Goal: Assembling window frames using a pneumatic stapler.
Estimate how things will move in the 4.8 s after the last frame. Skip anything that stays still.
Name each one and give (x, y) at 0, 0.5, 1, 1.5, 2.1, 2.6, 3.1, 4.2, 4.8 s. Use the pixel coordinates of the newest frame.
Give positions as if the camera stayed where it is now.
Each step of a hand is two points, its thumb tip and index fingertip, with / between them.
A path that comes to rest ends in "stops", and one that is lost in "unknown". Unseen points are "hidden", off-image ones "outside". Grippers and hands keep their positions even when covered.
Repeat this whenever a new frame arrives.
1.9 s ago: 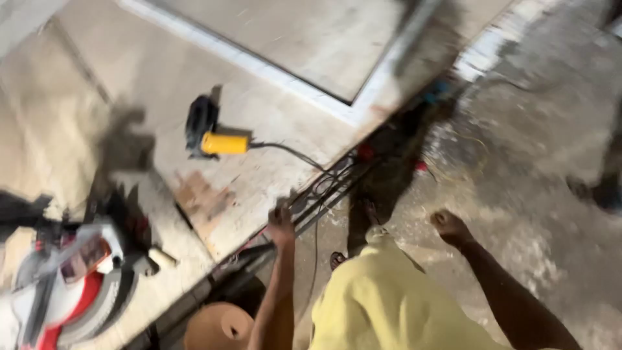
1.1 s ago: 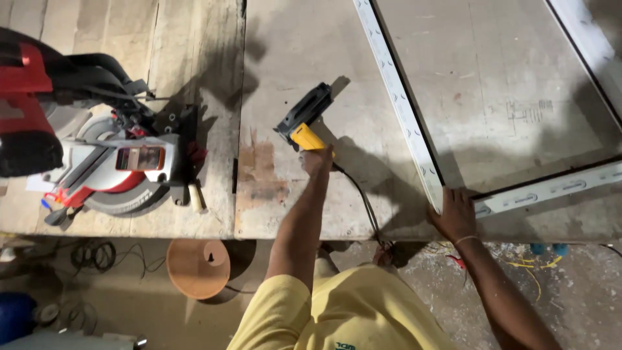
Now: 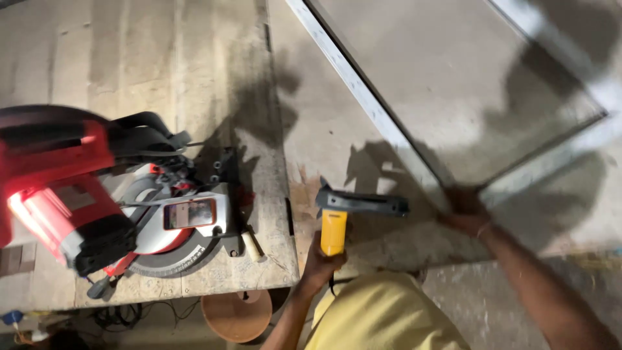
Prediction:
yellow and black corded power tool: (340, 214) (482, 255) (519, 251) (485, 180) (489, 200) (481, 192) (475, 215) (477, 193) (477, 190)
white rectangular window frame: (466, 97) (493, 125) stops
left hand: (343, 256)/(334, 236) (429, 276)/(430, 244) (436, 275)/(463, 249) (439, 191)/(442, 165) (464, 217)/(468, 191) (466, 205)/(470, 173) (464, 247)/(467, 218) (463, 197)/(467, 179) (466, 201)/(469, 174)
right hand: (436, 216)/(443, 192) (497, 280)/(507, 267) (546, 258)/(529, 251) (510, 187)/(503, 186) (508, 196)/(497, 191) (508, 194)/(497, 191) (508, 195)/(499, 192) (507, 195)/(499, 201) (507, 196)/(500, 204)

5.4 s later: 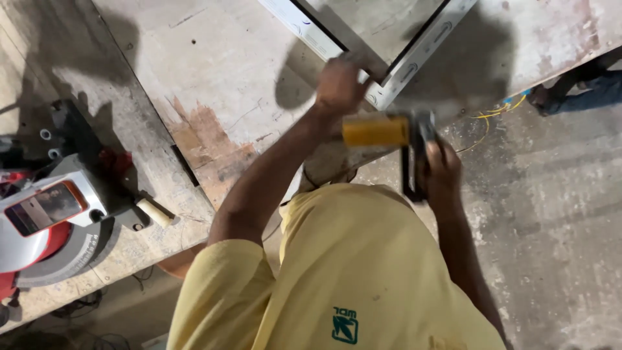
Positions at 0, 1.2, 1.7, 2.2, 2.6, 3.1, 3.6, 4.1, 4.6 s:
yellow and black corded power tool: (400, 138) (469, 162) (389, 96) (374, 77) (380, 77) (394, 89) (401, 91) (397, 92) (382, 81)
white rectangular window frame: (371, 34) (267, 17) (275, 65) (392, 84) (401, 117) stops
left hand: (380, 77)/(377, 73) (211, 122)/(196, 98) (331, 91)/(315, 77) (347, 89)/(303, 85) (382, 87)/(355, 63) (394, 110)/(376, 84) (415, 120)/(393, 95) (405, 113)/(384, 92) (385, 87)/(355, 71)
right hand: (433, 142)/(422, 137) (501, 162)/(494, 156) (416, 80)/(402, 74) (394, 56)/(385, 59) (393, 55)/(387, 61) (397, 58)/(386, 59) (396, 57)/(394, 64) (397, 58)/(388, 62) (398, 58)/(385, 58)

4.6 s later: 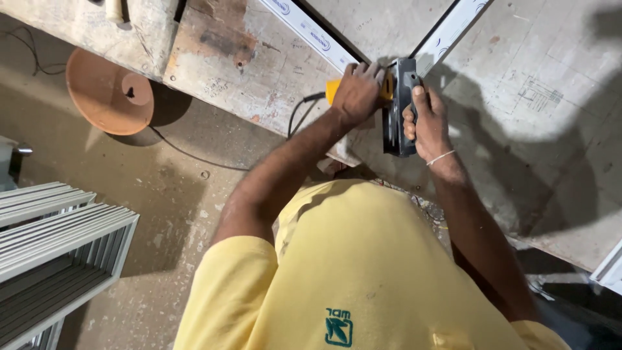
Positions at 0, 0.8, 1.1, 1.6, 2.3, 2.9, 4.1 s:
yellow and black corded power tool: (391, 97) (392, 115) (390, 109) (431, 181) (428, 179) (434, 171) (418, 67)
white rectangular window frame: (379, 29) (379, 29) (379, 29) outside outside outside outside
left hand: (387, 106)/(381, 72) (383, 141)/(385, 107) (383, 123)/(381, 86) (369, 110)/(372, 77) outside (333, 8)/outside (419, 74)/(404, 40)
right hand: (417, 88)/(409, 83) (416, 90)/(408, 87) (413, 95)/(405, 89) (459, 190)/(453, 183) (451, 189)/(446, 182) (463, 175)/(450, 179) (449, 46)/(438, 46)

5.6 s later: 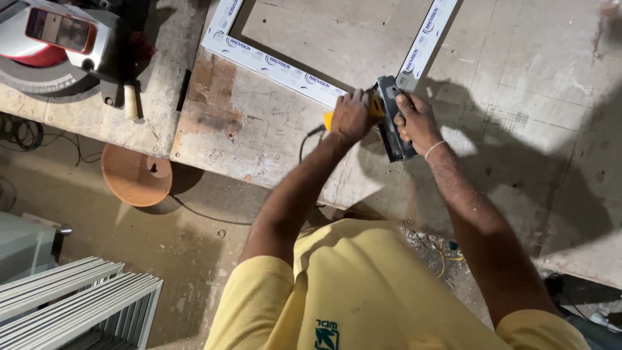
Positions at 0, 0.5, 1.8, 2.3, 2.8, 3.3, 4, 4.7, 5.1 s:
yellow and black corded power tool: (381, 115) (382, 113) (381, 128) (385, 204) (385, 208) (402, 177) (412, 163) (410, 164) (398, 177)
white rectangular window frame: (330, 44) (330, 44) (313, 17) (302, 15) (441, 72) (455, 80) (451, 89) stops
left hand: (381, 122)/(367, 99) (379, 117)/(366, 93) (352, 103)/(337, 84) (252, 76)/(257, 47) (416, 167)/(404, 159) (407, 123)/(397, 115) (407, 175)/(420, 142) (398, 168)/(416, 151) (378, 198)/(401, 176)
right hand: (398, 97)/(393, 95) (399, 97)/(393, 99) (403, 134)/(397, 131) (412, 219)/(402, 221) (409, 225)/(405, 218) (429, 190)/(424, 184) (436, 167)/(428, 165) stops

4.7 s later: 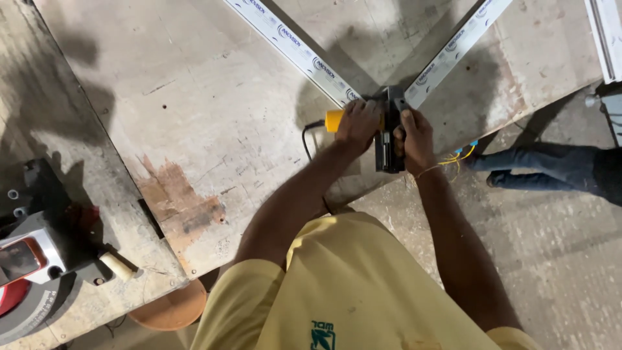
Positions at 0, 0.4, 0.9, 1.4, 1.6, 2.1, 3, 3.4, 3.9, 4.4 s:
yellow and black corded power tool: (382, 122) (382, 141) (382, 124) (381, 119) (382, 139) (382, 124) (419, 227) (444, 242) (433, 228) (432, 206)
white rectangular window frame: (379, 44) (379, 44) (379, 44) (379, 44) (379, 44) (379, 44) (371, 55) (390, 53) (382, 56) outside
left hand: (376, 132)/(378, 107) (380, 169)/(383, 138) (376, 128)/(379, 103) (378, 119)/(378, 103) (377, 159)/(382, 134) (377, 128)/(379, 104) (294, 90)/(296, 44) (356, 133)/(354, 99) (288, 152)/(282, 119) (369, 26)/outside
right hand: (406, 111)/(399, 108) (405, 111)/(398, 112) (405, 111)/(398, 115) (406, 113)/(400, 117) (406, 113)/(401, 116) (406, 113)/(399, 114) (442, 234)/(439, 224) (464, 252)/(461, 246) (449, 237)/(445, 229) (443, 217)/(443, 208)

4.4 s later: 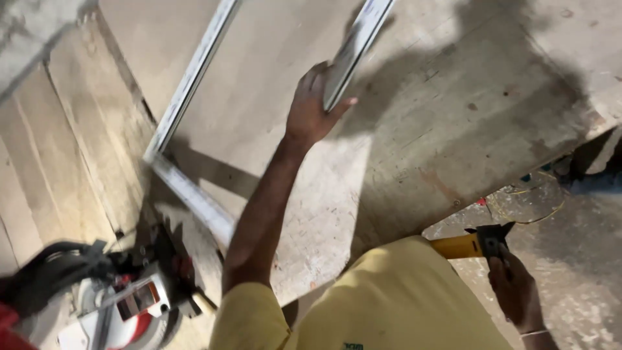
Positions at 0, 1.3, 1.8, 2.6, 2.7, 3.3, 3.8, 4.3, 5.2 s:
yellow and black corded power tool: (480, 249) (311, 177) (319, 184) (319, 182) (319, 183) (321, 183) (324, 188) (328, 200) (338, 205)
white rectangular window frame: (262, 97) (257, 153) (260, 164) stops
left hand: (352, 98)/(322, 67) (283, 181)/(281, 173) (323, 190)/(301, 175) (321, 181)/(311, 168) (318, 182)/(310, 172) (318, 181)/(314, 170) (323, 194)/(318, 181) (338, 214)/(332, 196) (308, 194)/(295, 182)
right hand: (493, 262)/(496, 251) (315, 168)/(314, 164) (325, 174)/(324, 167) (324, 173)/(324, 172) (323, 173)/(323, 170) (321, 176)/(320, 172) (322, 176)/(323, 174) (320, 177)/(324, 179) (352, 202)/(350, 192)

